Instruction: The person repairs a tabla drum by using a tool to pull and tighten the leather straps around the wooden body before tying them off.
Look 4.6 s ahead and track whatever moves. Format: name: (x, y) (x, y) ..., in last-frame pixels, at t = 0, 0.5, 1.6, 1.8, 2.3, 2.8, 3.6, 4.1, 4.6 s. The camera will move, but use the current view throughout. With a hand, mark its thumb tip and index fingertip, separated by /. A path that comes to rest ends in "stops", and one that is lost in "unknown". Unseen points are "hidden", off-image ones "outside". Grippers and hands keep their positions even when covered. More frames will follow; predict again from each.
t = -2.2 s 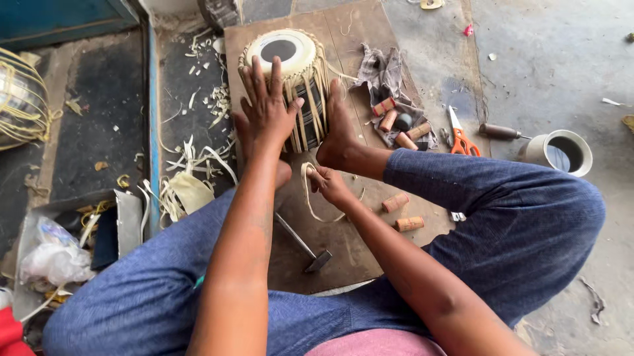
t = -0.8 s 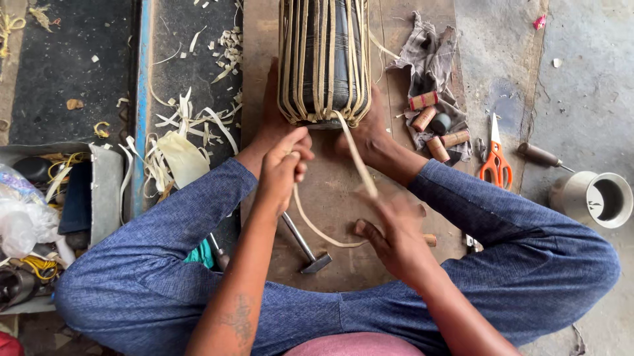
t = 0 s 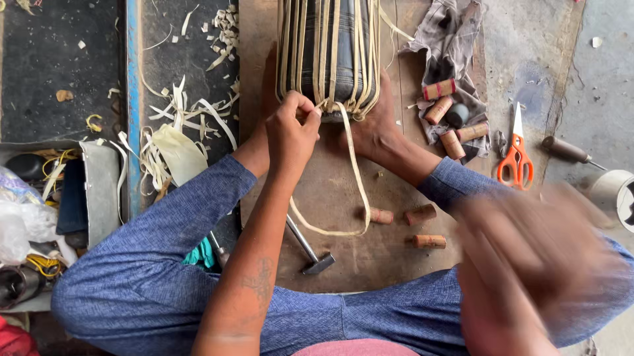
black wooden tabla drum: (328, 55) (328, 55) (328, 55) (328, 55) (328, 55) (328, 55) (340, 52) (350, 66) (334, 53)
long beige leather strap: (347, 232) (342, 242) (336, 205) (332, 188) (335, 160) (446, 170) (491, 234) (342, 146) (398, 217)
left hand: (315, 111)/(309, 112) (318, 103)/(314, 104) (342, 95)/(335, 122) (350, 104)/(342, 120) (341, 177)/(326, 181) (297, 111)/(299, 105) (343, 118)/(342, 85) (323, 95)/(324, 67) (342, 195)/(322, 195)
right hand: (381, 80)/(348, 86) (388, 141)/(384, 132) (356, 106)/(362, 99) (349, 120)/(359, 110) (348, 119)/(341, 97) (504, 241)/(509, 218) (352, 162)/(349, 172) (343, 173)/(355, 178) (331, 125)/(326, 87)

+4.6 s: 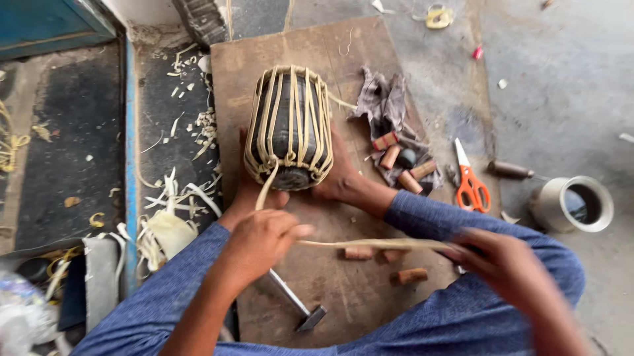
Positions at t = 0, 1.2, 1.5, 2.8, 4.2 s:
long beige leather strap: (367, 242) (204, 214) (204, 208) (365, 218) (340, 243)
left hand: (312, 232)/(296, 237) (288, 188)/(286, 173) (285, 159)/(284, 160) (276, 174)/(271, 156) (313, 234)/(309, 220)
right hand: (293, 179)/(282, 151) (351, 212)/(360, 214) (350, 216)/(359, 217) (414, 279)/(411, 274) (377, 252)/(374, 256)

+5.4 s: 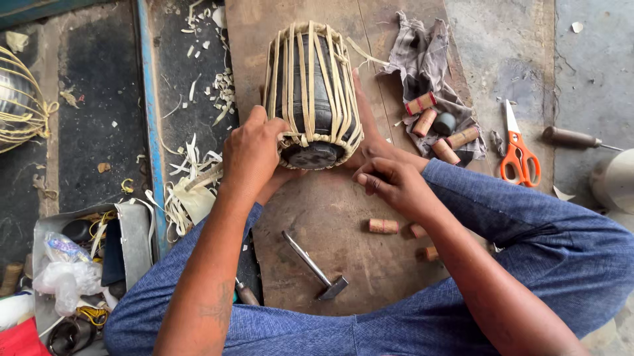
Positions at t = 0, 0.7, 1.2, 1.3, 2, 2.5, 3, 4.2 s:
black wooden tabla drum: (312, 95) (312, 95) (312, 95) (312, 95) (312, 95) (312, 95) (292, 94) (322, 78)
long beige leather strap: (203, 178) (282, 144) (282, 143) (282, 143) (276, 157) (282, 174) (356, 141) (449, 144)
left hand: (273, 133)/(284, 129) (287, 129)/(289, 127) (282, 127)/(285, 126) (285, 125)/(287, 124) (298, 126)/(298, 125) (302, 124)/(298, 107) (288, 137)/(292, 126) (406, 137)/(400, 137)
right hand: (360, 182)/(359, 183) (355, 189)/(356, 190) (353, 190)/(354, 190) (353, 191)/(354, 191) (348, 193)/(351, 193) (321, 130)/(334, 126) (431, 170)/(437, 154) (478, 167)/(477, 168)

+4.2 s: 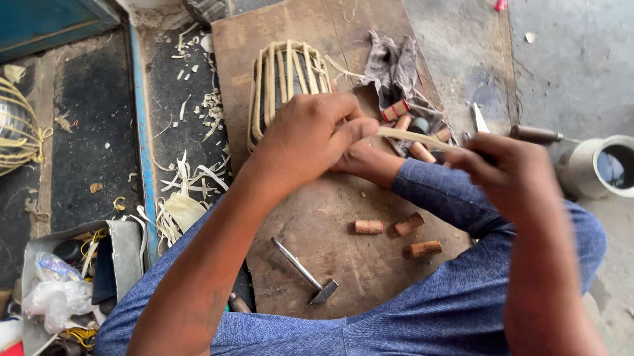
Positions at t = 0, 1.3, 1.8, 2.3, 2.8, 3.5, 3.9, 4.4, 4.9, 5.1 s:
black wooden tabla drum: (288, 84) (292, 119) (286, 118) (278, 99) (276, 95) (273, 97) (273, 97) (275, 102) (269, 100) (266, 99)
long beige leather strap: (411, 137) (211, 182) (218, 211) (273, 124) (214, 175) (349, 111) (461, 74) (248, 72) (271, 100) (269, 126)
left hand: (368, 132)/(365, 133) (50, 161)/(68, 175) (182, 222)/(189, 215) (263, 123)/(257, 125) (276, 126)/(272, 127) (285, 107)/(277, 101) (361, 89)/(361, 89) (233, 106)/(242, 117) (269, 107)/(263, 112) (256, 128)/(253, 131)
right hand: (441, 158)/(441, 160) (319, 176)/(337, 151) (333, 154)/(345, 122) (339, 152)/(344, 130) (341, 152)/(343, 133) (384, 89)/(376, 82) (512, 81)/(509, 83) (329, 142)/(335, 122) (345, 122)/(339, 112) (337, 127)/(332, 120)

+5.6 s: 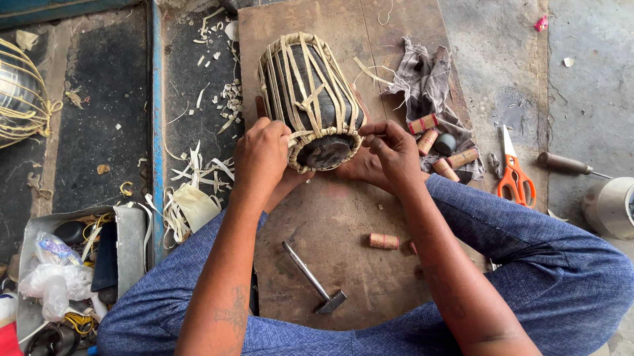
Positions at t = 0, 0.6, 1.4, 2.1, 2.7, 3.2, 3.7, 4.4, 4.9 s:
black wooden tabla drum: (311, 101) (314, 92) (325, 81) (305, 102) (306, 99) (311, 90) (311, 90) (305, 116) (305, 119)
long beige leather strap: (297, 135) (322, 112) (333, 62) (325, 116) (329, 124) (341, 124) (402, 119) (301, 146) (306, 143)
left hand: (285, 135)/(284, 133) (319, 118)/(316, 110) (323, 74)/(330, 82) (306, 114)/(303, 118) (313, 118)/(311, 119) (334, 114)/(334, 106) (376, 123)/(373, 120) (301, 129)/(296, 134) (293, 146)/(287, 150)
right hand: (370, 140)/(365, 133) (356, 116)/(354, 114) (341, 141)/(344, 131) (342, 164)/(356, 136) (345, 163)/(355, 141) (346, 131)/(356, 126) (418, 125)/(423, 125) (329, 174)/(345, 131) (329, 176)/(345, 131)

